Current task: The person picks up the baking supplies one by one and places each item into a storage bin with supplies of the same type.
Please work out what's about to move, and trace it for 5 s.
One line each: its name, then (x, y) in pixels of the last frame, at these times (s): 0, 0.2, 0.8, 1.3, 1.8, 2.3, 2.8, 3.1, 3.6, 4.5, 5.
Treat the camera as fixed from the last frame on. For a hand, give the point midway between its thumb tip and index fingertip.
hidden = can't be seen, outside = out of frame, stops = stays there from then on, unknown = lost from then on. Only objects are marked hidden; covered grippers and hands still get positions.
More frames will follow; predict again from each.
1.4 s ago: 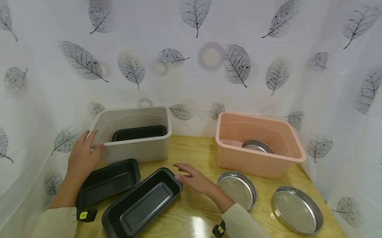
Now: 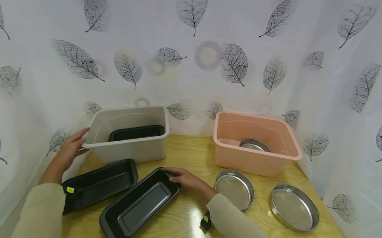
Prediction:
black rectangular loaf pan: (141, 203) (140, 203) (141, 204) (146, 203) (150, 188) (144, 163) (140, 142) (137, 128) (133, 123) (126, 126) (129, 129)
right hand: (165, 174) (164, 174) (165, 175) (170, 174) (178, 161) (178, 142) (175, 124) (170, 113) (162, 108) (148, 111) (147, 115)

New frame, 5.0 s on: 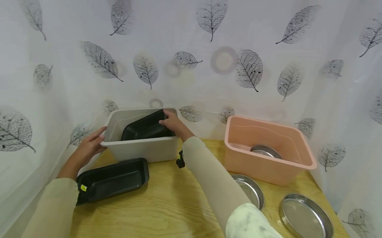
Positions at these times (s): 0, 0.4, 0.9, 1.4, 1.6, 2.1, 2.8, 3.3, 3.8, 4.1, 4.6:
right hand: (161, 115) (161, 115) (162, 116) (161, 115) (160, 114) (161, 112) (153, 128) (150, 151) (144, 169) (142, 170) (139, 168)

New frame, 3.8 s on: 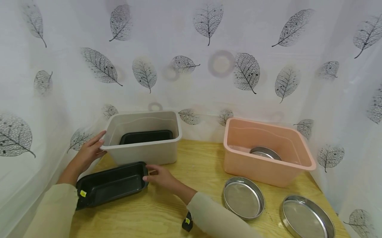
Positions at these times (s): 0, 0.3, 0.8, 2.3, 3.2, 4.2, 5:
black rectangular loaf pan: (111, 184) (111, 185) (111, 185) (124, 185) (142, 175) (143, 148) (144, 128)
right hand: (144, 172) (142, 173) (139, 171) (154, 169) (172, 158) (175, 134) (173, 117)

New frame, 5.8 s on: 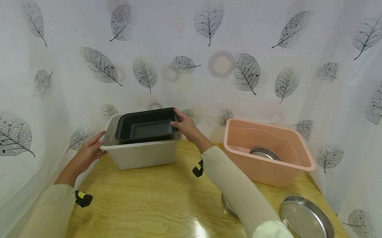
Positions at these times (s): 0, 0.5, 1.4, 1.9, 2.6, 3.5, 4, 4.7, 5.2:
black rectangular loaf pan: (147, 127) (147, 130) (146, 133) stops
left hand: (102, 135) (102, 136) (102, 136) (102, 136) (102, 136) (100, 137) (99, 147) (128, 166) (165, 173)
right hand: (172, 115) (167, 118) (161, 122) (162, 123) (165, 122) (179, 119) (197, 119) (226, 127) (259, 136)

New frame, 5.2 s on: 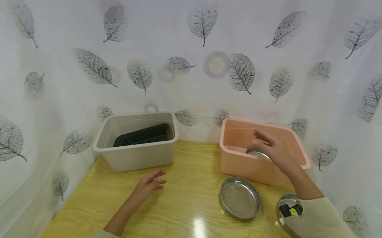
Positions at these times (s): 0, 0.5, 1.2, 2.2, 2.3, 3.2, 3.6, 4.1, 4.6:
round metal sieve: (241, 198) (241, 198) (241, 198) (243, 197) (243, 197) (239, 190) (246, 186) (253, 170) (254, 153)
left hand: (162, 174) (194, 179) (220, 186) (229, 191) (229, 190) (223, 182) (229, 177) (234, 162) (236, 146)
right hand: (254, 136) (283, 144) (303, 153) (305, 156) stops

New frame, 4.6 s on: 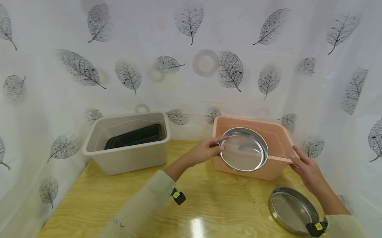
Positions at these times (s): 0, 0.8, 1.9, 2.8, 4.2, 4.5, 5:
round metal sieve: (244, 149) (244, 136) (258, 139) (258, 143) (259, 147) stops
left hand: (227, 143) (232, 128) (248, 131) (250, 134) (265, 146) (271, 159) (273, 176)

